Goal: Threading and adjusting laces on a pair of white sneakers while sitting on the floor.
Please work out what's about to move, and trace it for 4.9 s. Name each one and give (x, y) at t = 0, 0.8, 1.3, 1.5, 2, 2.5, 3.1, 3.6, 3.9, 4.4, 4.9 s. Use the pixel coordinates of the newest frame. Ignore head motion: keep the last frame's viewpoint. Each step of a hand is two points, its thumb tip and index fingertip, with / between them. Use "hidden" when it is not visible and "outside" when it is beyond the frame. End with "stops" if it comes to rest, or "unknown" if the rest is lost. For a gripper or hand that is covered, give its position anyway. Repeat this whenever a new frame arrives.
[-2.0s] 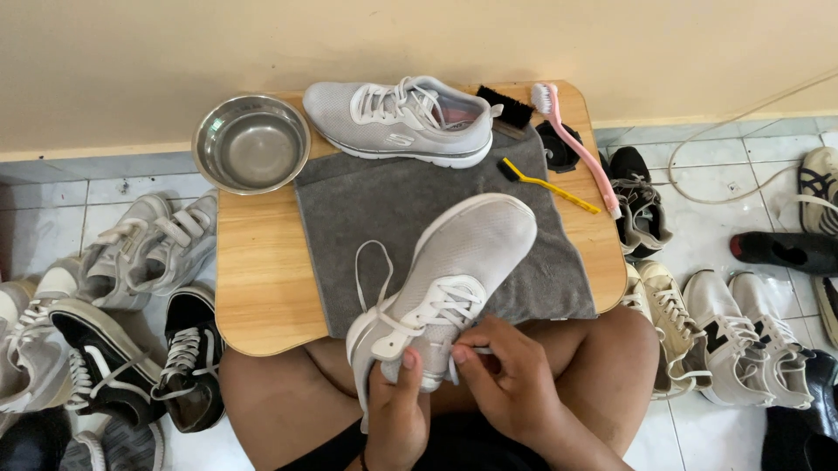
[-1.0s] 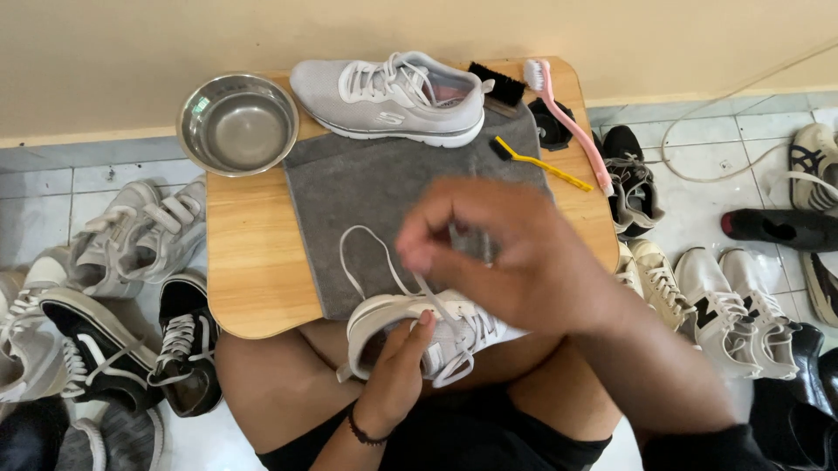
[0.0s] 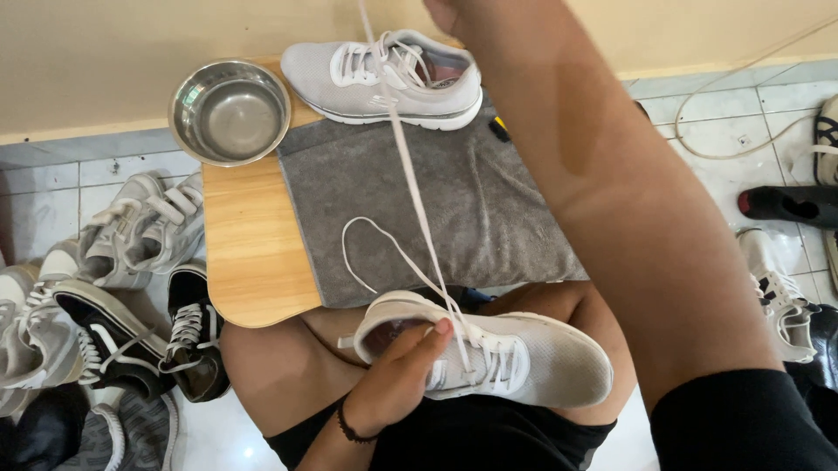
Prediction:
light grey mesh sneaker: (481, 353) (486, 361) (483, 357) (476, 356) (465, 362) (467, 357) (453, 354) (451, 357) (455, 362) (445, 358) (453, 341)
white shoelace: (429, 249) (428, 293) (442, 269) (471, 263) (545, 220) (550, 233) (434, 324) (434, 326) (436, 326) (430, 320) (424, 313)
left hand: (439, 325)/(458, 353) (452, 350)/(463, 369) (437, 332)/(453, 352) (432, 330)/(444, 356) (428, 334)/(441, 345) (442, 358)/(448, 345) (440, 351)/(451, 344) (441, 350)/(454, 345) (443, 350)/(455, 349) (444, 347)/(453, 354) (434, 336)/(446, 341)
right hand: (290, 31)/(299, 41) (415, 280)/(475, 303) (441, 235)/(438, 238) (500, 147)/(482, 119) outside outside (474, 365)/(460, 364) (460, 364)/(456, 365) (465, 364)/(458, 361) (465, 375)/(449, 376) (461, 376)/(435, 358)

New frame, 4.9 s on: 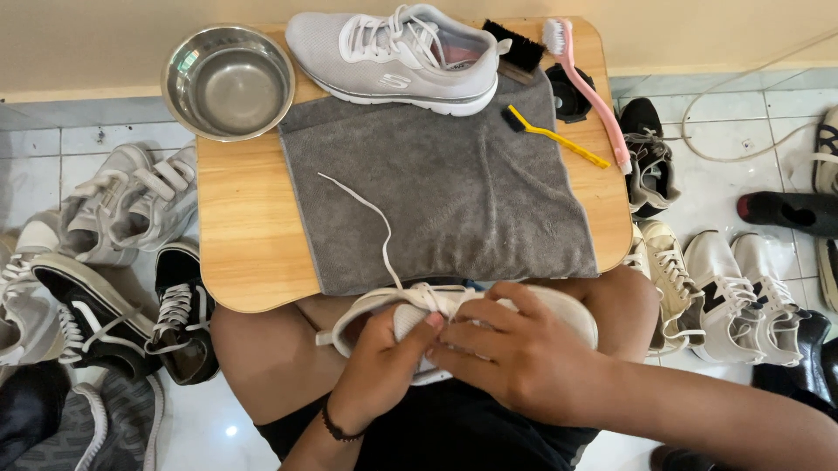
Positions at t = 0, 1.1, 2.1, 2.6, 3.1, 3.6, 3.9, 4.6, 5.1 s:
light grey mesh sneaker: (452, 327) (360, 250) (348, 246) (357, 251) (360, 255) (369, 262) (363, 258) (398, 252) (416, 261)
white shoelace: (426, 298) (384, 306) (412, 326) (408, 326) (413, 330) (411, 333) (406, 338) (423, 304) (430, 291)
left hand: (433, 322)/(445, 327) (334, 316)/(332, 277) (317, 314)/(317, 276) (329, 306)/(315, 276) (330, 303)/(323, 274) (320, 308)/(310, 275) (303, 299)/(314, 274) (400, 328)/(366, 275) (413, 338)/(390, 291)
right hand: (461, 365)/(436, 345) (502, 381)/(507, 375) (599, 396)/(600, 391) (601, 393)/(601, 407) (606, 387)/(600, 389) (602, 399)/(596, 402) (578, 417)/(580, 419) (605, 304)/(610, 305) (461, 354)/(457, 342)

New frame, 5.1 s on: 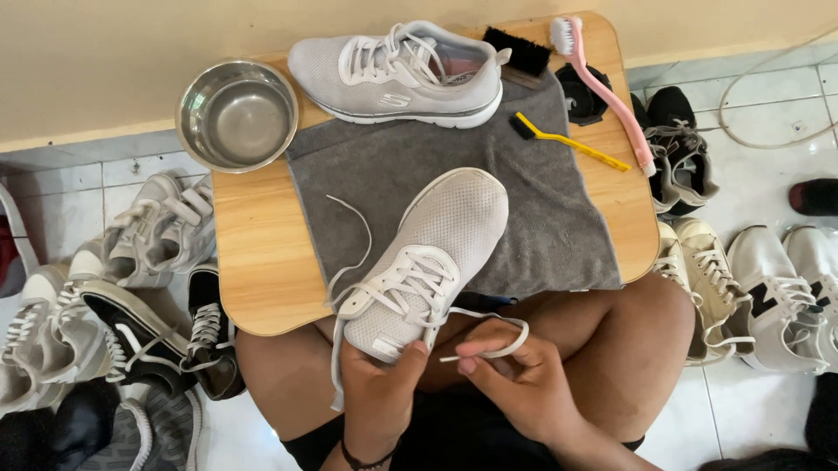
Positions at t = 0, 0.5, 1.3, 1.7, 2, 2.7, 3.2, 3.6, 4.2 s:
light grey mesh sneaker: (419, 272) (428, 278) (440, 282) (438, 282) (444, 285) (451, 287) stops
white shoelace: (432, 304) (433, 308) (441, 305) (441, 305) (444, 305) (442, 308) (443, 310) (448, 314) (453, 303)
left hand: (417, 350)/(394, 303) (440, 358)/(410, 303) (438, 361)/(417, 307) (445, 359)/(420, 309) (435, 353)/(423, 314) (421, 358)/(423, 315) (439, 351)/(434, 315) (434, 354)/(432, 318) (448, 351)/(440, 319)
right hand: (465, 367)/(459, 355) (470, 349)/(465, 337) (468, 347)/(477, 335) (467, 348)/(482, 341) (462, 353)/(476, 346) (461, 347)/(464, 345) (461, 350)/(463, 346) (462, 355)/(468, 349) (468, 344)/(475, 338)

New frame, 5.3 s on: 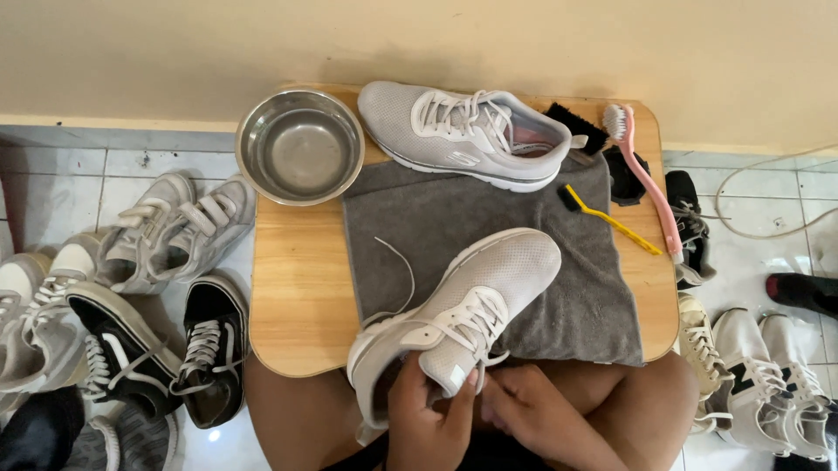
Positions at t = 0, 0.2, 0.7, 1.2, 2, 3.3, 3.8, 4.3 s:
light grey mesh sneaker: (454, 318) (454, 319) (459, 327) (466, 331) (483, 367) (477, 364) (476, 364) (478, 357)
white shoelace: (469, 334) (470, 335) (482, 337) (489, 343) (575, 358) (482, 318) (488, 329) (498, 335)
left hand: (473, 382)/(457, 351) (475, 381)/(462, 352) (487, 389)/(477, 347) (487, 388)/(481, 343) (477, 388)/(489, 361) (476, 360)/(482, 366) (476, 362)/(479, 372) (472, 355)/(476, 365)
right hand: (481, 393)/(485, 419) (500, 411)/(508, 412) (498, 390)/(496, 370) (500, 393)/(503, 387) (631, 213)/(626, 209) (511, 384)/(514, 379) (489, 395)/(504, 391) (495, 401)/(510, 403)

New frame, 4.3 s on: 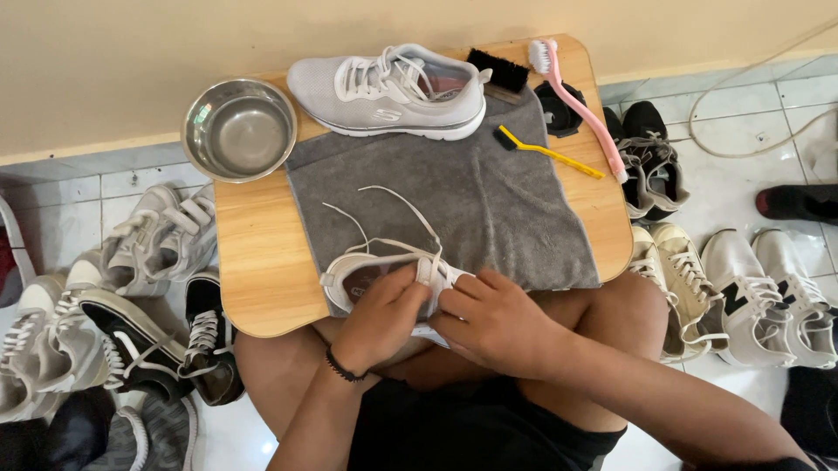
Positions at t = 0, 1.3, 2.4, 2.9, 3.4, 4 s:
light grey mesh sneaker: (429, 294) (429, 272) (437, 269) (437, 272) (439, 282) (454, 340)
white shoelace: (433, 266) (431, 274) (436, 280) (433, 281) (450, 274) (489, 283)
left hand: (421, 291)/(431, 303) (441, 316)/(431, 285) (429, 336)/(426, 287) (429, 331)/(429, 286) (419, 321)/(438, 293) (417, 320)/(424, 340)
right hand: (435, 323)/(452, 325) (459, 320)/(457, 313) (456, 322)/(458, 308) (447, 326)/(447, 319) (494, 273)/(486, 256) (555, 187)/(564, 142)

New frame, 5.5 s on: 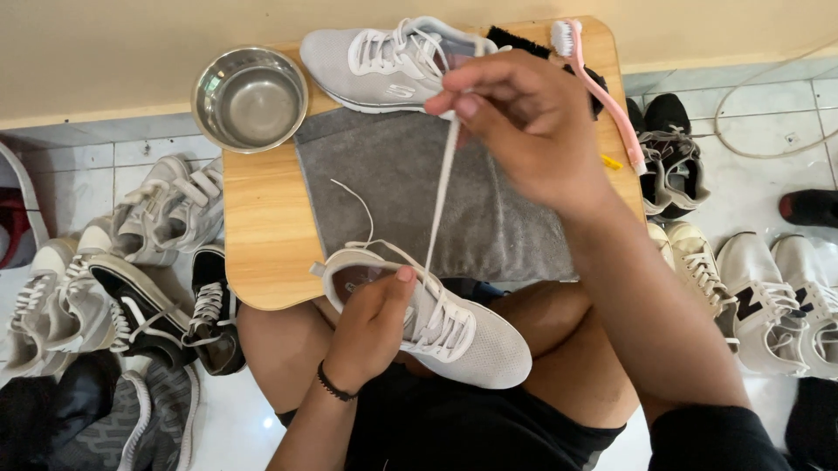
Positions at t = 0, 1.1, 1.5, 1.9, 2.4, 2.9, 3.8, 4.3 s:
white shoelace: (432, 249) (420, 266) (476, 292) (509, 273) (533, 283) (462, 318) (447, 314) (443, 309)
left hand: (407, 275)/(406, 320) (425, 309)/(419, 316) (422, 302)/(419, 311) (431, 302)/(424, 317) (437, 309)/(425, 327) (440, 311)/(431, 325) (434, 314)/(426, 328) (432, 309)/(437, 308)
right hand: (460, 109)/(454, 84) (426, 242)/(420, 251) (526, 201)/(499, 203) (635, 156)/(610, 141) (758, 115)/(748, 91) (508, 297)/(500, 294) (461, 305)/(462, 300) (454, 296)/(449, 296)

